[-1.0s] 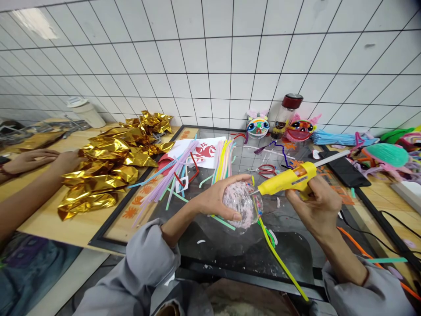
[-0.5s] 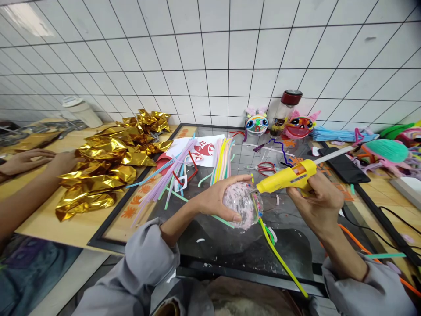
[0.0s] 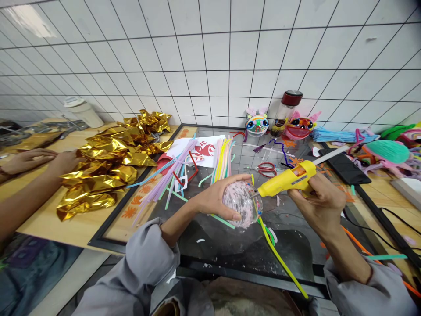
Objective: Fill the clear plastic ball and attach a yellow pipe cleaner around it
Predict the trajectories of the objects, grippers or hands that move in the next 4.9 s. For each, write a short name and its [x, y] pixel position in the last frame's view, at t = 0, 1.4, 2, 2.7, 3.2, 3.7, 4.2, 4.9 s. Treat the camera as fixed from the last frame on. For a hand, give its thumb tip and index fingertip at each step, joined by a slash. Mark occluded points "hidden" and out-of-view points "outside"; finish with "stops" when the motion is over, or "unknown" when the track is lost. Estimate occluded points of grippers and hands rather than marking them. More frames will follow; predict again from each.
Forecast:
clear plastic ball with pink fuzz: [242, 204] [232, 195] [234, 197] [240, 203] [237, 200] [239, 201] [239, 203] [240, 206]
long yellow pipe cleaner: [279, 257] [279, 257] [354, 186] [323, 237] [305, 252] [308, 241] [306, 248] [303, 248]
left hand: [241, 225]/[250, 177] [226, 210]/[239, 167] [227, 216]/[241, 168] [237, 227]/[248, 174] [236, 222]/[246, 172] [237, 222]/[248, 173] [237, 225]/[248, 175] [237, 228]/[251, 177]
right hand: [292, 185]/[305, 199] [257, 191]/[252, 192] [286, 176]/[282, 174] [271, 206]/[273, 206] [270, 213]/[271, 215] [269, 200]/[267, 201] [266, 198]/[259, 203] [263, 198]/[257, 204]

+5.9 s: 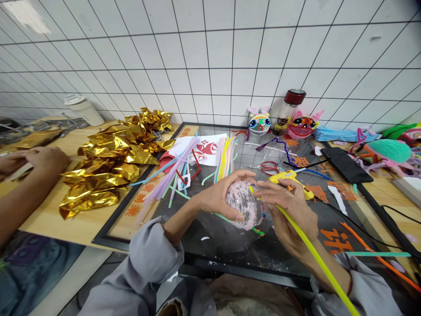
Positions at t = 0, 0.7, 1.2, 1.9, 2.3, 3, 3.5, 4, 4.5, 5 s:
long yellow pipe cleaner: [310, 245] [311, 248] [311, 249] [312, 248] [314, 248] [315, 252] [317, 254] stops
right hand: [266, 199]/[260, 204] [264, 200]/[259, 205] [265, 204]/[257, 207] [266, 204]/[257, 206] [267, 204]/[257, 206] [262, 212]/[259, 200] [265, 215]/[259, 201] [263, 213]/[257, 199] [264, 212]/[261, 197] [264, 212]/[260, 195]

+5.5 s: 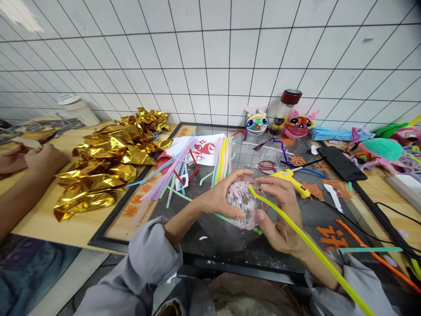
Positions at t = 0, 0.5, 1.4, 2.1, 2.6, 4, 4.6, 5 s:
long yellow pipe cleaner: [314, 248] [311, 245] [301, 252] [296, 253] [293, 254] [292, 249] [301, 246] [299, 245]
left hand: [246, 223]/[252, 175] [245, 221]/[251, 172] [248, 226]/[254, 176] [247, 218]/[251, 173] [246, 213]/[251, 172] [246, 215]/[252, 172] [246, 214]/[255, 176] [247, 217]/[254, 176]
right hand: [259, 211]/[258, 189] [256, 216]/[265, 187] [253, 213]/[255, 187] [241, 236]/[254, 184] [242, 229]/[255, 181] [244, 222]/[259, 181] [241, 230]/[258, 179] [242, 230]/[260, 182]

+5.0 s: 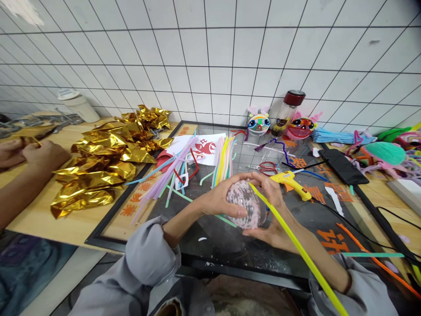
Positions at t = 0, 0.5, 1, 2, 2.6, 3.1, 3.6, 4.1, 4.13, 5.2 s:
clear plastic ball with pink fuzz: [247, 205] [247, 204] [248, 203] [248, 204] [249, 205] [250, 206] [249, 204] [250, 203] [250, 203] [244, 194]
long yellow pipe cleaner: [302, 250] [302, 250] [303, 249] [309, 246] [309, 247] [321, 241] [318, 243] [334, 237] [344, 238] [339, 167]
left hand: [248, 220]/[255, 177] [249, 219]/[253, 181] [253, 215]/[256, 174] [252, 223]/[254, 184] [252, 224]/[255, 187] [252, 219]/[252, 184] [253, 216]/[253, 182] [253, 214]/[251, 181] [253, 214]/[251, 181] [240, 194]/[242, 172]
right hand: [242, 232]/[263, 184] [244, 227]/[264, 184] [246, 225]/[265, 180] [245, 229]/[267, 176] [244, 232]/[263, 177] [247, 238]/[267, 172] [246, 237]/[267, 171] [245, 234]/[271, 168] [245, 233]/[273, 168] [254, 211]/[252, 173]

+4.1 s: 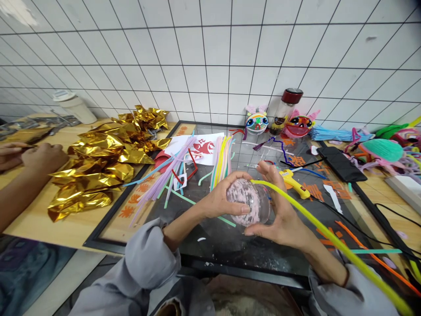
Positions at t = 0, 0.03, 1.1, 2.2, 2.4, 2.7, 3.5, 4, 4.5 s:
clear plastic ball with pink fuzz: [249, 203] [249, 203] [243, 194] [243, 194] [243, 194] [244, 195] [248, 195] [248, 190] [246, 189]
long yellow pipe cleaner: [332, 235] [342, 236] [337, 165] [337, 189] [337, 179] [339, 204] [344, 223] [348, 201] [334, 136]
left hand: [252, 213]/[250, 181] [252, 213]/[250, 180] [238, 193]/[241, 171] [241, 189]/[242, 173] [240, 188]/[242, 172] [242, 196]/[243, 173] [244, 197]/[248, 172] [255, 214]/[247, 170] [253, 202]/[242, 169]
right hand: [243, 234]/[269, 167] [244, 232]/[271, 167] [252, 210]/[250, 172] [249, 210]/[248, 174] [243, 218]/[248, 171] [244, 221]/[247, 175] [241, 216]/[250, 175] [240, 210]/[249, 171] [246, 207]/[249, 168]

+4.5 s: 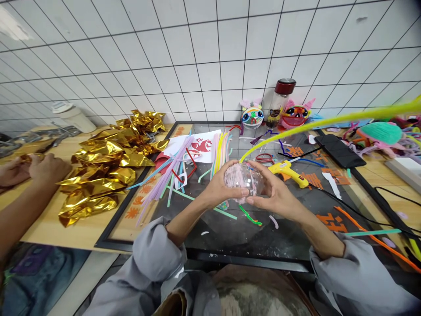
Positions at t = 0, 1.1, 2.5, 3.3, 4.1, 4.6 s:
clear plastic ball with pink fuzz: [244, 182] [246, 184] [246, 187] [249, 191] stops
long yellow pipe cleaner: [326, 122] [308, 220] [304, 230] [314, 229] [310, 230] [310, 230]
left hand: [251, 193]/[239, 163] [255, 204]/[241, 165] [252, 205]/[251, 174] [255, 210]/[258, 181] [254, 211]/[255, 177] [253, 210]/[256, 176]
right hand: [244, 199]/[246, 161] [247, 205]/[252, 160] [267, 195]/[257, 179] [263, 196]/[253, 181] [258, 195]/[252, 178] [257, 195]/[253, 178]

